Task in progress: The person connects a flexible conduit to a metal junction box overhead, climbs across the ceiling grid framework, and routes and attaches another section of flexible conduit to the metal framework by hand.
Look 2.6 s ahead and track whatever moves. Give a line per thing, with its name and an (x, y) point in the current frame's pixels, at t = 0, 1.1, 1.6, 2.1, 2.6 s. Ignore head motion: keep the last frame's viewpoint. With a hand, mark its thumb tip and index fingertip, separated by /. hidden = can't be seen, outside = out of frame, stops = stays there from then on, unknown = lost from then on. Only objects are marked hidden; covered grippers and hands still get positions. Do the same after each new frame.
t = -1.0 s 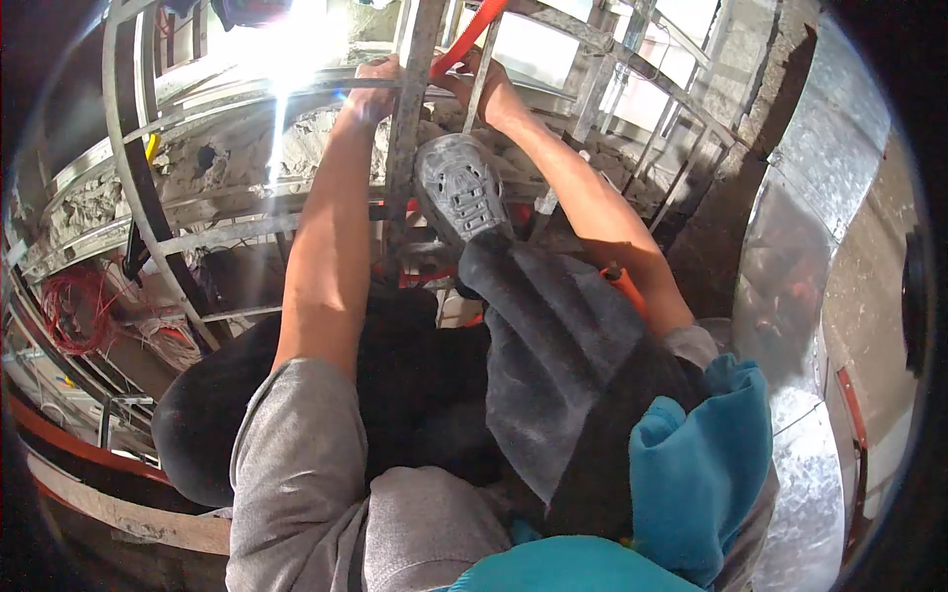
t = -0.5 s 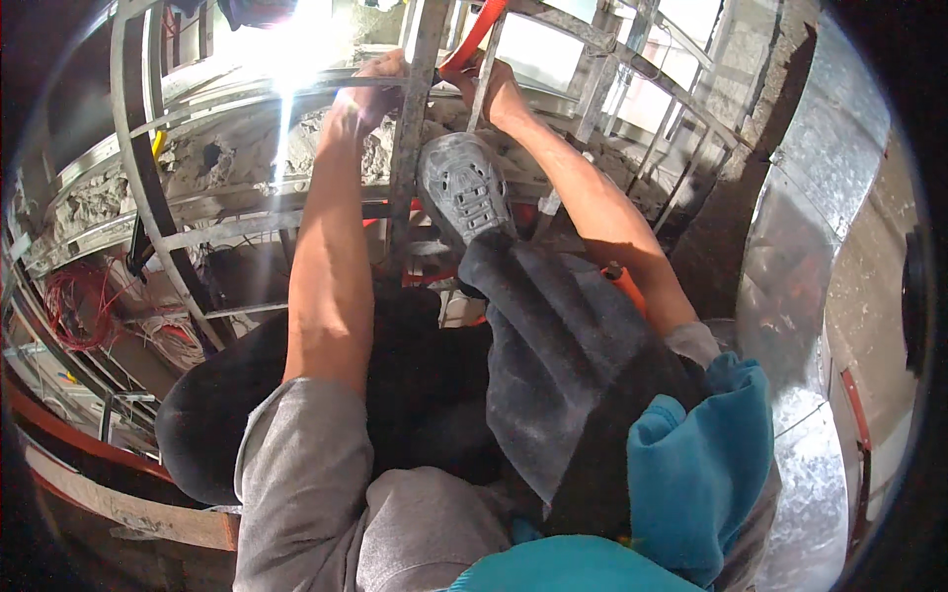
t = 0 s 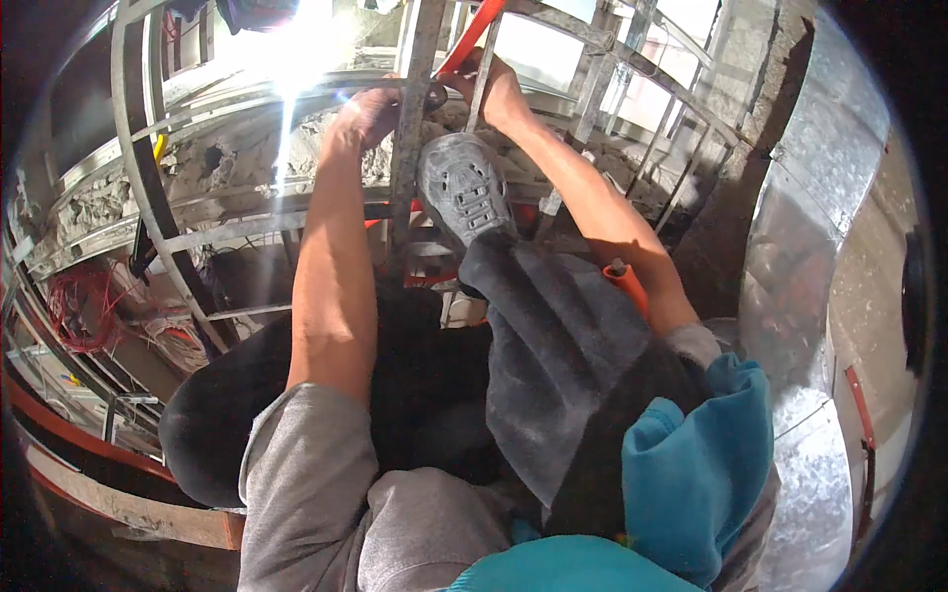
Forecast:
orange flexible conduit: (470, 38) (491, 22) (502, 14) (497, 42) (471, 51)
left hand: (415, 91)/(425, 90) (440, 97)/(439, 87) (453, 81)/(458, 80) (454, 99)/(464, 95) (439, 102)/(446, 91)
right hand: (445, 78)/(452, 70) (442, 114)/(448, 91) (464, 100)/(479, 91) (475, 101)/(480, 93) (472, 102)/(465, 89)

